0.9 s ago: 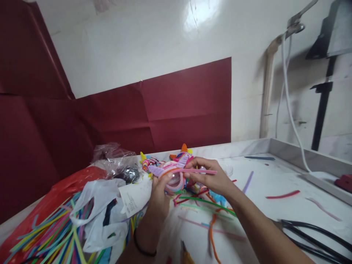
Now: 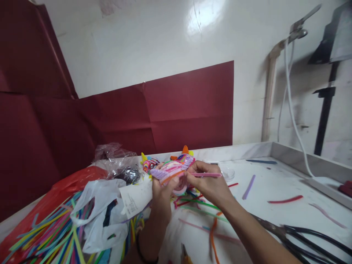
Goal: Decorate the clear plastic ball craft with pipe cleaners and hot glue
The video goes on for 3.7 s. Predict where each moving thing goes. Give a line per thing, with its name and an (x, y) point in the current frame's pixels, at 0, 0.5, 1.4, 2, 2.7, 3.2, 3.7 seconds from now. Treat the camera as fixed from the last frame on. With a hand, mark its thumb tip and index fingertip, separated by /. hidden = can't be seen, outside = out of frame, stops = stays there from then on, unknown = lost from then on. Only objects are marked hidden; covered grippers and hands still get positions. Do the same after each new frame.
pink pipe cleaner: (204, 175) (202, 176) (204, 183) (198, 198) (196, 201) stops
left hand: (176, 175)/(162, 162) (180, 177)/(162, 162) (172, 174)/(163, 163) (171, 175)/(155, 159) (170, 175)/(149, 161) (169, 176)/(151, 161) (170, 175)/(155, 160)
right hand: (187, 174)/(193, 180) (188, 175)/(194, 181) (188, 173)/(189, 180) (187, 174)/(184, 185) (185, 179)/(185, 191) (182, 179)/(182, 188) (182, 180)/(181, 190)

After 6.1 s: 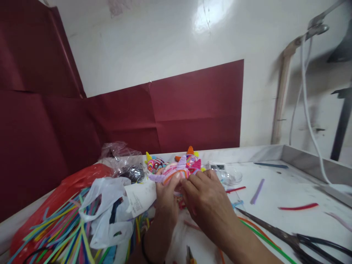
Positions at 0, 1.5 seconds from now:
right hand: (186, 185)/(182, 190) (185, 186)/(178, 180)

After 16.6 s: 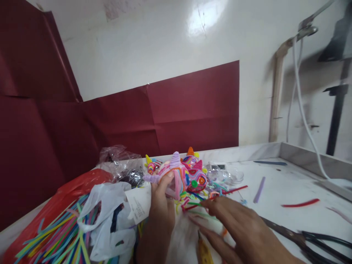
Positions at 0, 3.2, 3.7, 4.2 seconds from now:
right hand: (205, 225)/(199, 214) (199, 216)/(187, 204) (198, 220)/(187, 207) (198, 220)/(186, 204)

